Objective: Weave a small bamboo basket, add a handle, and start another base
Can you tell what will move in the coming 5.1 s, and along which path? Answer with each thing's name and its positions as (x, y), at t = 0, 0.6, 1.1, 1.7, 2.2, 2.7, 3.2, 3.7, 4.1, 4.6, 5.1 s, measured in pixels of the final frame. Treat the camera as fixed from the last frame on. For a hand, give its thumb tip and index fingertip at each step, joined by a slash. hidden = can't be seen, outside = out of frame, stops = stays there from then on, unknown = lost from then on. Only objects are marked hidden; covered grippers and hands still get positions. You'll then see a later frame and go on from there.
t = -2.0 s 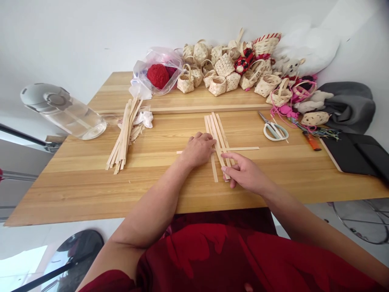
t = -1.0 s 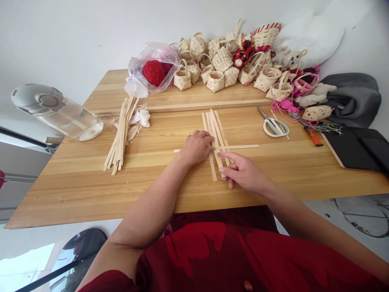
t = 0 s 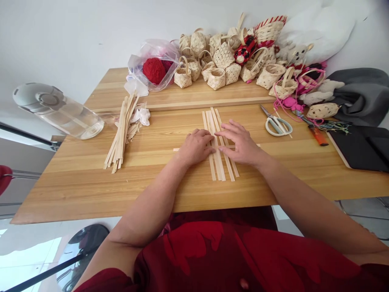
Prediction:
right hand: (221, 147)/(216, 134) (218, 150)/(215, 138) (218, 150)/(215, 137) (222, 150)/(218, 136) (222, 151)/(218, 136) (221, 151)/(218, 136) (228, 148)/(221, 133) (226, 151)/(221, 135) (228, 149)/(221, 134) (230, 146)/(222, 134) (230, 146)/(222, 136)

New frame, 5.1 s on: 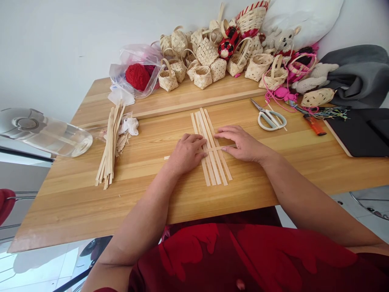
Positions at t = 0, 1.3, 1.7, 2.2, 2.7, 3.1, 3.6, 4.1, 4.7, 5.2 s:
left hand: (205, 152)/(207, 142) (205, 152)/(207, 141) (204, 149)/(207, 142) (196, 147)/(206, 141) stops
right hand: (222, 148)/(213, 137) (222, 146)/(213, 136) (224, 142)/(213, 136) (223, 142)/(213, 137) (226, 139)/(214, 133) stops

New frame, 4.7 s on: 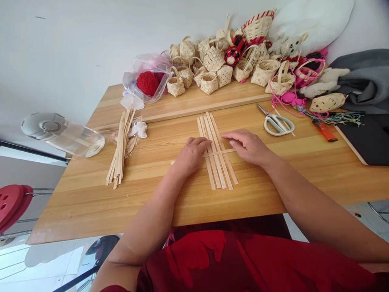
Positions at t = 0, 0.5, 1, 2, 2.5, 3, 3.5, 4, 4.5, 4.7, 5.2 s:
thin bamboo strip: hidden hidden hidden hidden hidden hidden (103, 123) (207, 110) (232, 134) (233, 136) (227, 139)
thin bamboo strip: hidden hidden hidden hidden hidden hidden hidden (208, 110) (237, 128) (238, 134) (235, 140)
left hand: (202, 149)/(212, 143) (201, 149)/(212, 142) (204, 141)/(207, 139) (149, 126)/(151, 124) (105, 165)/(108, 164) (123, 152)/(118, 149) (119, 139)/(114, 139) (211, 133)/(206, 131) (239, 153)/(227, 151) (239, 158)/(227, 155) (235, 161)/(222, 158)
right hand: (232, 141)/(220, 137) (232, 141)/(220, 137) (233, 137)/(224, 135) (245, 121)/(237, 128) (239, 125)/(234, 130) (236, 127)/(232, 132) (236, 128)/(232, 134) (233, 133)/(230, 137) (238, 131)/(233, 135) (243, 126)/(234, 132) (234, 137)/(229, 135)

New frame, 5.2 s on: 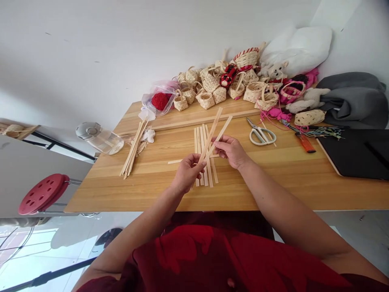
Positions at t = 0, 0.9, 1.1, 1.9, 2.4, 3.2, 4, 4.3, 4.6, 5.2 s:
thin bamboo strip: (207, 145) (193, 136) (189, 138) (205, 140) stops
left hand: (211, 162)/(204, 160) (195, 154)/(192, 156) (197, 156)/(193, 157) (206, 164)/(203, 168) (209, 164)/(204, 167) (211, 157)/(206, 161) (211, 156)/(207, 159) (211, 154)/(208, 160) (213, 158)/(209, 161) (212, 157)/(207, 161)
right hand: (212, 143)/(211, 142) (218, 133)/(218, 137) (219, 133)/(219, 137) (211, 139)/(216, 145) (210, 142)/(215, 147) (206, 148)/(210, 152) (213, 140)/(211, 143) (211, 140)/(217, 146) (210, 142)/(210, 147) (205, 147)/(212, 153)

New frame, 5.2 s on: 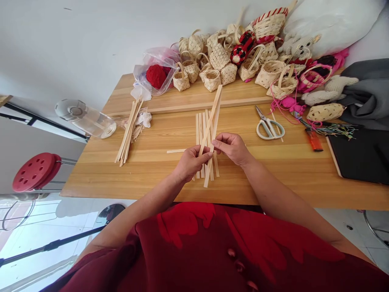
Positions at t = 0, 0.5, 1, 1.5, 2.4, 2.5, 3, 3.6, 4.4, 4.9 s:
thin bamboo strip: (207, 131) (194, 125) (213, 136) (214, 128) (216, 129) (213, 129) (215, 128) (219, 135) stops
thin bamboo strip: (213, 142) (222, 136) (223, 139) (219, 143) (221, 142) (220, 144) stops
left hand: (217, 153)/(210, 155) (190, 152)/(190, 151) (196, 155)/(198, 155) (200, 151)/(200, 149) (202, 149)/(203, 144) stops
right hand: (210, 141)/(216, 147) (221, 140)/(225, 143) (221, 140)/(226, 145) (219, 141)/(225, 146) (223, 140)/(224, 145) (222, 141)/(223, 146) (219, 142)/(221, 143) (220, 149)/(215, 139) (217, 151)/(215, 140) (217, 151)/(215, 140)

